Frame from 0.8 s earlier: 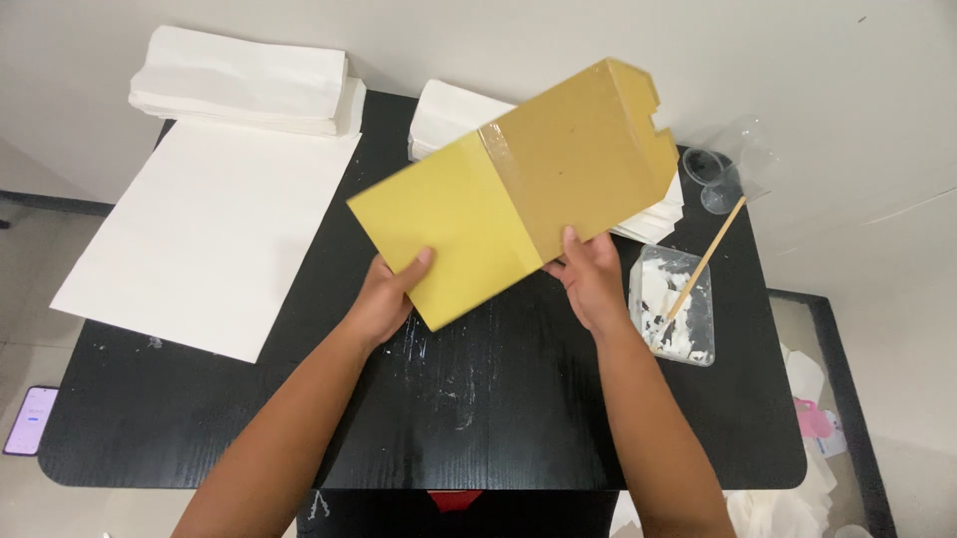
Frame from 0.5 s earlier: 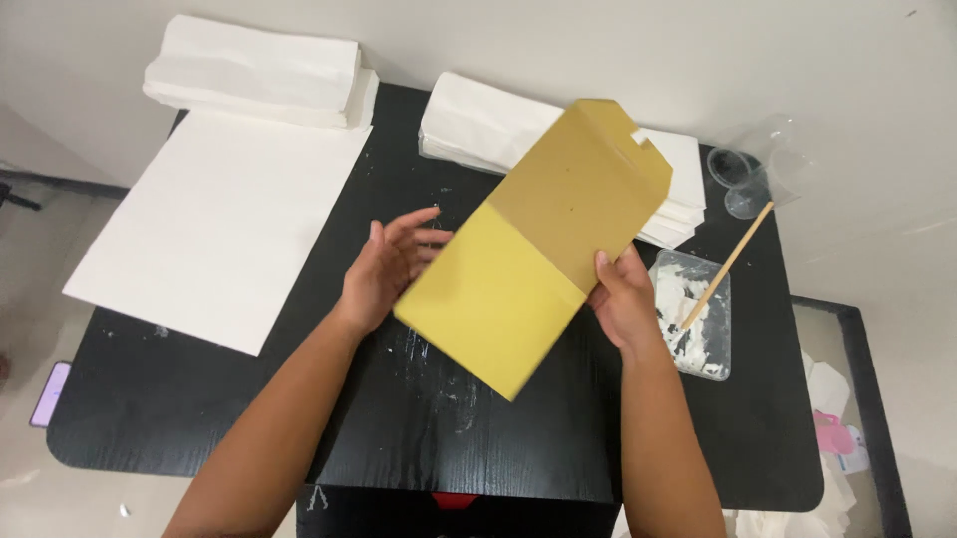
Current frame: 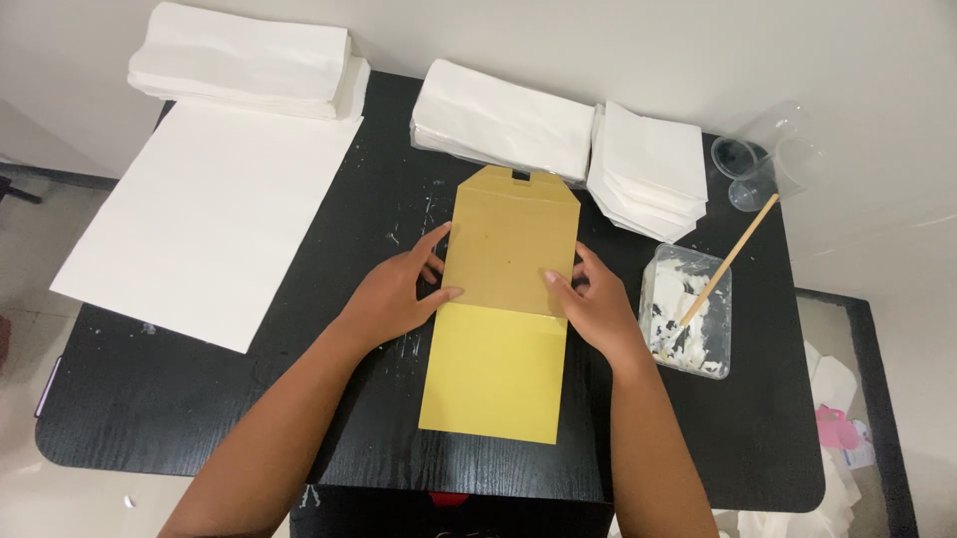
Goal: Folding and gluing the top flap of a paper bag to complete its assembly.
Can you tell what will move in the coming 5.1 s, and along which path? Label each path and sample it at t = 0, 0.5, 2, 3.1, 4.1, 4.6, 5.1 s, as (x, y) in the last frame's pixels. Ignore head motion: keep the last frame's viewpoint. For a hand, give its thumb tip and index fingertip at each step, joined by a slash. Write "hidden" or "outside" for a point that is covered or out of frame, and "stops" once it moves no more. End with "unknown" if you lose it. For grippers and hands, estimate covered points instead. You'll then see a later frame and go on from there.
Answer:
white paper sheet: (214, 218) (214, 218) (214, 218) (174, 218) (106, 218) (104, 226) (88, 260)
left hand: (454, 295)/(445, 227) (423, 280)/(425, 236) (265, 320)/(272, 299) (264, 302)/(259, 295) (207, 280)/(216, 272) (181, 266)/(190, 268) (46, 438)/(60, 380)
right hand: (548, 272)/(576, 245) (529, 281)/(529, 261) (522, 280)/(515, 267) (308, 139)/(296, 100) (306, 121)/(284, 79) (305, 119)/(289, 85) (308, 119)/(296, 91)

